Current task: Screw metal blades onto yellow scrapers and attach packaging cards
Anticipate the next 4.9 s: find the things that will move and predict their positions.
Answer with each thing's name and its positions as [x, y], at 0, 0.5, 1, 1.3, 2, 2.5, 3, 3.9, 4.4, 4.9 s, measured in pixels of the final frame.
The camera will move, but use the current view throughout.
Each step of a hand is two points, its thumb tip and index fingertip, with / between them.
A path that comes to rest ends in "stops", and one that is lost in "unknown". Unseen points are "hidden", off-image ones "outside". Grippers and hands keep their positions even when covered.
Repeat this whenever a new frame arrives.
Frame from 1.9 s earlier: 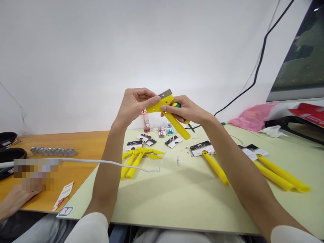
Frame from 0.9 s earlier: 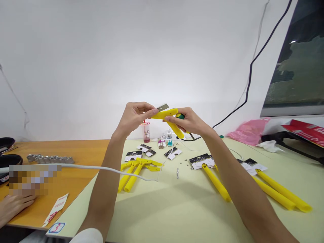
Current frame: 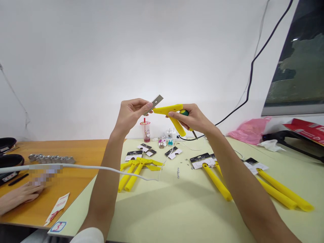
metal blade: [155, 103] [156, 103] [155, 102] [155, 102] [160, 106] [161, 107] [162, 103] [167, 107] [168, 104] [170, 102]
left hand: [156, 103]/[153, 107] [156, 104]/[153, 107] [155, 104]/[152, 107] [156, 104]/[152, 107] [159, 107]/[157, 110] [161, 106]/[158, 109] [160, 103]/[158, 105] [167, 110]/[165, 110] [163, 107]/[163, 106] [162, 108]/[162, 104]

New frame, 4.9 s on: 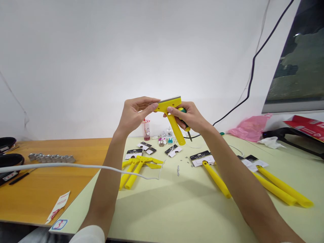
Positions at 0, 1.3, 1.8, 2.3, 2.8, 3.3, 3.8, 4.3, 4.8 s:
yellow scraper: [171, 118] [171, 121] [174, 127] [192, 184] [202, 204] [203, 209] [202, 209] [203, 207] [197, 199]
metal blade: [169, 99] [169, 102] [174, 109] [187, 159] [189, 177] [187, 180] [186, 180] [187, 178] [189, 172]
green and yellow screwdriver: [184, 115] [185, 118] [193, 113] [206, 159] [211, 175] [209, 178] [208, 177] [208, 176] [210, 175]
left hand: [162, 106]/[161, 101] [162, 108]/[161, 103] [169, 112]/[167, 108] [186, 160]/[183, 159] [182, 168]/[179, 166] [176, 168]/[179, 164] [177, 169]/[177, 167] [177, 169]/[176, 167] [183, 179]/[183, 175]
right hand: [167, 108]/[164, 116] [168, 110]/[165, 119] [174, 114]/[175, 119] [190, 163]/[192, 168] [195, 182]/[198, 186] [193, 183]/[198, 189] [192, 185]/[199, 190] [192, 183]/[199, 189] [191, 177]/[196, 179]

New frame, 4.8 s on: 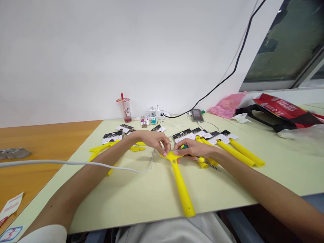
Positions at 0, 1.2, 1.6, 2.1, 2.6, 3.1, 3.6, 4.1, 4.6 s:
yellow scraper: [179, 176] [179, 181] [174, 175] [161, 172] [162, 171] [166, 177] [168, 180] [168, 176] [168, 175]
metal blade: [172, 152] [170, 154] [167, 149] [156, 148] [156, 148] [158, 153] [157, 155] [158, 153] [158, 152]
green and yellow screwdriver: [192, 153] [194, 155] [191, 153] [184, 142] [170, 140] [171, 144] [176, 158] stops
left hand: [166, 159]/[166, 156] [164, 165]/[171, 157] [166, 152]/[167, 153] [151, 151]/[152, 149] [151, 151]/[152, 149] [155, 155]/[156, 154] [157, 158]/[157, 157] [157, 156]/[157, 154] [157, 156]/[156, 153]
right hand: [174, 157]/[178, 158] [175, 158]/[176, 162] [171, 154]/[174, 156] [169, 145]/[172, 146] [165, 148]/[163, 148] [166, 148]/[165, 149] [167, 157]/[166, 158] [167, 156]/[164, 157] [168, 155]/[164, 155]

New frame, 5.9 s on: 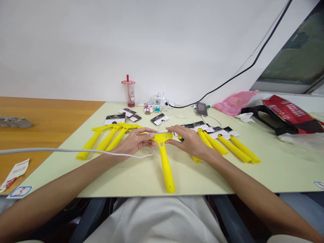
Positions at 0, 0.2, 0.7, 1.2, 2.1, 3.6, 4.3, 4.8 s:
yellow scraper: [165, 157] [164, 157] [164, 157] [161, 157] [162, 138] [165, 127] [141, 128] [143, 134]
metal blade: [163, 133] [162, 133] [162, 133] [161, 132] [170, 118] [173, 120] [152, 114] [154, 118]
green and yellow screwdriver: [181, 139] [181, 139] [182, 140] [182, 142] [188, 135] hidden [173, 132] [171, 133]
left hand: [157, 134]/[157, 133] [156, 135]/[157, 133] [157, 134]/[157, 133] [155, 133]/[156, 131] [168, 144]/[172, 125] [150, 139]/[175, 128] [140, 134]/[143, 115] [145, 139]/[148, 118]
right hand: [165, 141]/[165, 130] [166, 141]/[165, 132] [166, 141]/[163, 133] [168, 140]/[163, 136] [175, 129]/[172, 123] [176, 131]/[173, 128] [167, 137]/[166, 135] [165, 138]/[163, 139]

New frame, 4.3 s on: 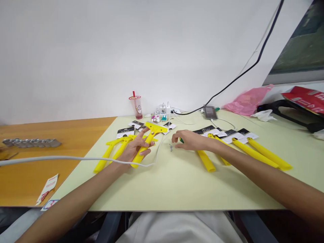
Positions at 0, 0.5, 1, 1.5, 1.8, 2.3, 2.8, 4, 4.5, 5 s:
yellow scraper: [148, 140] [151, 145] [152, 146] [155, 149] [159, 155] [159, 157] [160, 158] [160, 160] [157, 155] [154, 150]
metal blade: [158, 125] [160, 129] [162, 131] [165, 134] [168, 139] hidden hidden hidden hidden hidden
green and yellow screwdriver: [182, 140] [179, 141] [185, 143] [187, 148] [188, 147] [186, 148] [184, 149] [183, 146] [174, 133] [164, 125]
left hand: [148, 146]/[149, 127] [153, 150]/[154, 129] [153, 151]/[156, 130] [156, 155]/[160, 134] [157, 162]/[164, 144] [159, 165]/[166, 146] [160, 165]/[166, 147] [160, 169]/[165, 150] [157, 160]/[162, 143] [155, 154]/[159, 137]
right hand: [175, 146]/[174, 144] [173, 147]/[172, 148] [176, 143]/[174, 144] [175, 144]/[172, 144] [174, 143]/[171, 143] [171, 145]/[168, 146] [170, 146]/[167, 148] [166, 149]/[174, 149] [165, 142]/[168, 143] [161, 140]/[162, 132]

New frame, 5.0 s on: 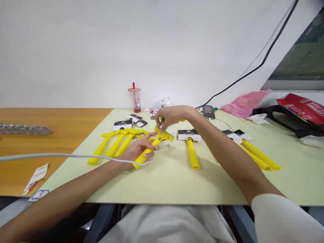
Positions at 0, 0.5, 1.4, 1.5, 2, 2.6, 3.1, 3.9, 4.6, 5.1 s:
yellow scraper: [153, 144] [151, 141] [150, 140] [150, 140] [150, 140] [150, 140] [147, 139] stops
green and yellow screwdriver: [164, 119] [177, 88] [158, 105] stops
left hand: [153, 149]/[158, 131] [152, 144]/[155, 129] [150, 143]/[153, 130] [150, 143]/[153, 129] [150, 143]/[154, 129] [151, 143]/[153, 128] [150, 141]/[149, 126] stops
right hand: [160, 135]/[162, 127] [167, 81]/[167, 78] [153, 112]/[155, 102] [154, 112]/[155, 103] [154, 112]/[155, 104] [153, 113]/[155, 103] [157, 113]/[155, 107] [154, 110]/[154, 106] [151, 108]/[155, 106] [152, 107]/[156, 106]

